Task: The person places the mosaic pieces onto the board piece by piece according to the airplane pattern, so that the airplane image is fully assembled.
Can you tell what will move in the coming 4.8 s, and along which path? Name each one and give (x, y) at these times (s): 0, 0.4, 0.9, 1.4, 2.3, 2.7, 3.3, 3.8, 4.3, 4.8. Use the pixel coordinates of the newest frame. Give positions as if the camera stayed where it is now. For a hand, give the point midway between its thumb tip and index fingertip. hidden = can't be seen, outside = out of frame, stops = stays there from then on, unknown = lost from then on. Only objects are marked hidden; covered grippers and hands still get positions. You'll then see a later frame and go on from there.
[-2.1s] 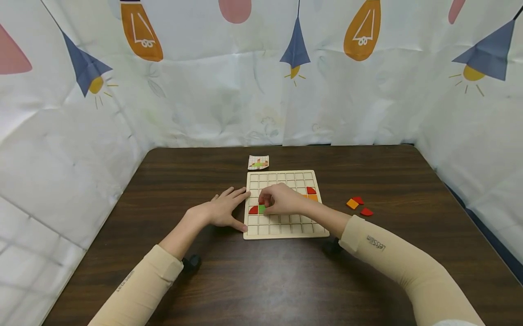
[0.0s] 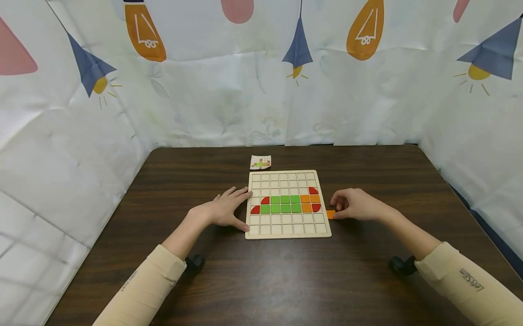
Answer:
orange square tile: (331, 215) (331, 214) (332, 213) (328, 204) (306, 195) (298, 192) (288, 190) (285, 190) stops
right hand: (326, 213) (328, 217) (329, 216) (325, 206) (303, 197) (294, 193) (283, 191) (279, 192) (280, 193) (295, 191)

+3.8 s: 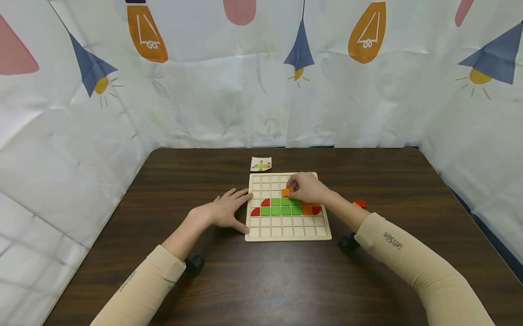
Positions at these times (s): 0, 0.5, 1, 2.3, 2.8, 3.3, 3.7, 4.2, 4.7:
red quarter-circle tile: hidden hidden hidden hidden (361, 202) (357, 199) (356, 200) (347, 191) (331, 188)
right hand: (280, 194) (281, 195) (295, 193) (346, 201) (354, 205) (351, 200) (351, 202) (342, 194) (326, 189)

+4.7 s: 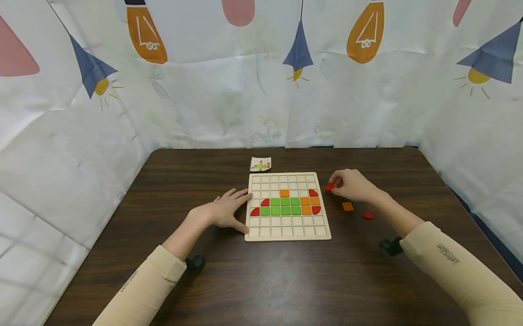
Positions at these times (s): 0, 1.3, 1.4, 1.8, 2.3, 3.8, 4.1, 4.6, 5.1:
red quarter-circle tile: (330, 187) (294, 183) (292, 183) (287, 183) stops
right hand: (325, 189) (287, 185) (285, 185) (280, 185) (278, 187) (288, 186) (300, 188) (316, 195) (335, 199)

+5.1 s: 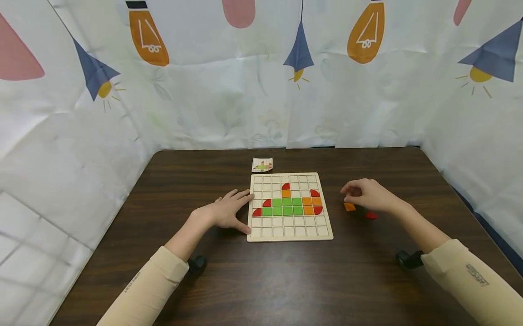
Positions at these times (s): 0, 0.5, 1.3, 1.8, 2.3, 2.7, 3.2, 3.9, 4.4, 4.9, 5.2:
orange square tile: (350, 207) (349, 207) (338, 199) (318, 202) (299, 210) (293, 215) (289, 218) stops
right hand: (337, 199) (344, 207) (334, 203) (313, 205) (295, 214) (288, 218) (284, 223) (295, 217) (317, 212) (341, 210) (353, 212)

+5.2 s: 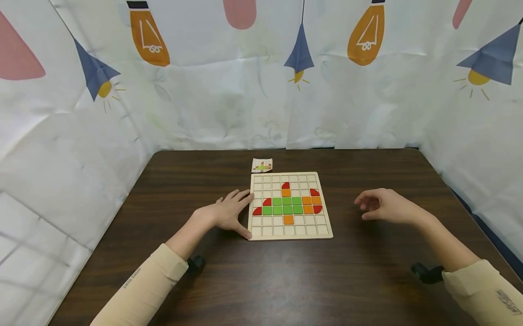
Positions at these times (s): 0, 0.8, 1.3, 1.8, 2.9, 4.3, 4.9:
red quarter-circle tile: hidden (370, 217) (365, 217) (357, 216) (332, 219) (295, 228) hidden
right hand: (353, 213) (364, 219) (361, 219) (356, 219) (329, 222) (291, 233) unknown

